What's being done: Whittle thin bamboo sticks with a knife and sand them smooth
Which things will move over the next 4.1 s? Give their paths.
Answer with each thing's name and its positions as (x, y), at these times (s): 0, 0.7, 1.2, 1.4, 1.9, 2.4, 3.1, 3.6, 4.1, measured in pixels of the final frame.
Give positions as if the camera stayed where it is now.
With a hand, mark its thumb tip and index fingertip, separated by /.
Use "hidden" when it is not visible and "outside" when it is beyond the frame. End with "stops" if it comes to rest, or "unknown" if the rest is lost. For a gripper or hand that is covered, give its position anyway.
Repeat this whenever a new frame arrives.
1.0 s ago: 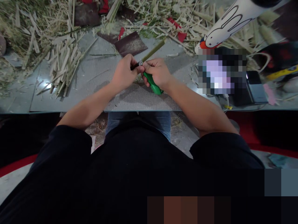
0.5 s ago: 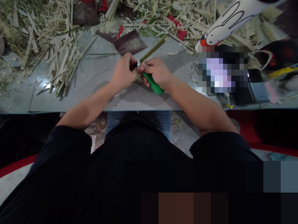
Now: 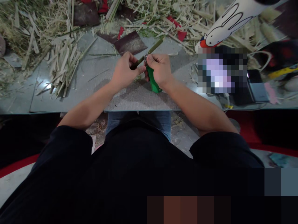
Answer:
green-handled knife: (152, 77) (152, 83) (152, 83) (152, 83) (152, 84) (153, 84) (153, 83) (151, 83) (152, 77)
left hand: (144, 68)/(133, 64) (152, 67)/(134, 68) (150, 69)/(134, 68) (150, 66)/(133, 67) (149, 67)/(134, 68) (150, 67)/(133, 67) (148, 70)/(133, 68) (151, 67)/(133, 67) (144, 63)/(131, 68)
right hand: (144, 54)/(146, 68) (134, 63)/(143, 76) (134, 62)/(142, 78) (135, 59)/(143, 76) (134, 60)/(143, 78) (135, 56)/(143, 78) (135, 62)/(143, 77) (135, 58)/(143, 77) (141, 52)/(145, 68)

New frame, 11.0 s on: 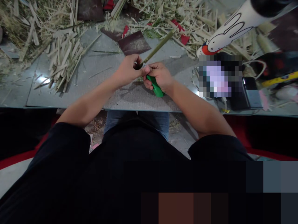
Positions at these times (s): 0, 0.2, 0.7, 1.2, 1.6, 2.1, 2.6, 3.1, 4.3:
left hand: (158, 66)/(138, 67) (158, 69)/(140, 68) (156, 67)/(137, 68) (155, 71)/(139, 68) (151, 71)/(135, 67) (156, 71)/(137, 67) (155, 69)/(136, 67) (156, 67)/(135, 67) (150, 68)/(139, 68)

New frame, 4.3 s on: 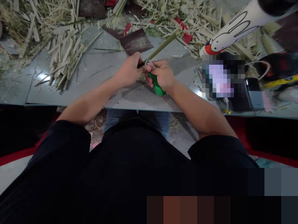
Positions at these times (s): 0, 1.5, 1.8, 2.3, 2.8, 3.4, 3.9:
left hand: (152, 66)/(141, 67) (157, 68)/(140, 64) (158, 71)/(141, 65) (158, 69)/(143, 69) (157, 70)/(142, 65) (158, 75)/(144, 70) (152, 71)/(143, 69)
right hand: (144, 56)/(148, 75) (143, 56)/(148, 76) (139, 65)/(147, 80) (146, 56)/(149, 78) (149, 53)/(152, 73) (141, 65)/(150, 78) (145, 58)/(148, 76)

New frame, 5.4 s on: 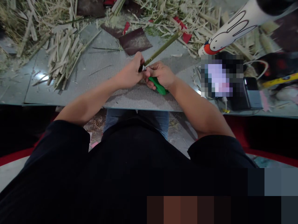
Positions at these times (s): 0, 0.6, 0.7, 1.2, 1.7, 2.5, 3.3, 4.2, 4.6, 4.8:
thin green bamboo strip: (159, 52) (159, 53) (157, 52) (160, 54) (152, 54) (154, 52) (161, 50) (161, 53) (158, 52) (160, 54)
green-handled knife: (156, 83) (156, 83) (155, 83) (156, 83) (155, 80) (162, 73) (158, 82) (156, 83) (156, 81) (156, 83)
left hand: (154, 72)/(140, 67) (153, 73)/(140, 66) (151, 70)/(139, 65) (159, 71)/(141, 66) (160, 66)/(139, 63) (152, 61)/(143, 64) (155, 75)/(142, 64) (156, 68)/(140, 68) (156, 64)/(137, 66) (155, 66)/(139, 66)
right hand: (140, 62)/(148, 77) (141, 61)/(146, 79) (141, 59)/(147, 76) (139, 64)/(146, 79) (145, 55)/(147, 72) (151, 49)/(158, 58) (143, 63)/(148, 77) (143, 59)/(148, 78) (142, 57)/(148, 73) (140, 60)/(148, 76)

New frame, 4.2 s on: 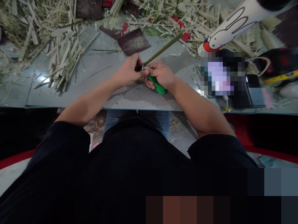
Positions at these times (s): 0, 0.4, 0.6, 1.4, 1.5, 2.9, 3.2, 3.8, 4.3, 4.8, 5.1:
thin green bamboo strip: (159, 52) (155, 51) (158, 54) (158, 53) (157, 51) (158, 51) (155, 47) (155, 43) (160, 43) (162, 44) (161, 48)
green-handled knife: (155, 83) (154, 80) (155, 83) (155, 82) (153, 82) (154, 82) (153, 77) (156, 74) (156, 79) (156, 80) (155, 81)
left hand: (154, 68)/(138, 68) (154, 64)/(135, 66) (153, 66)/(138, 67) (152, 65)/(138, 67) (150, 68)/(137, 67) (150, 68)/(135, 67) (152, 68)/(138, 64) (148, 63)/(140, 61) (153, 68)/(142, 61) (152, 70)/(139, 66) (150, 69)/(137, 68)
right hand: (141, 60)/(147, 78) (140, 57)/(147, 73) (138, 61)/(146, 76) (139, 62)/(146, 77) (140, 59)/(146, 76) (138, 58)/(145, 74) (142, 56)/(148, 65) (148, 51)/(149, 65) (142, 56)/(147, 72) (140, 59)/(147, 77) (138, 62)/(146, 75)

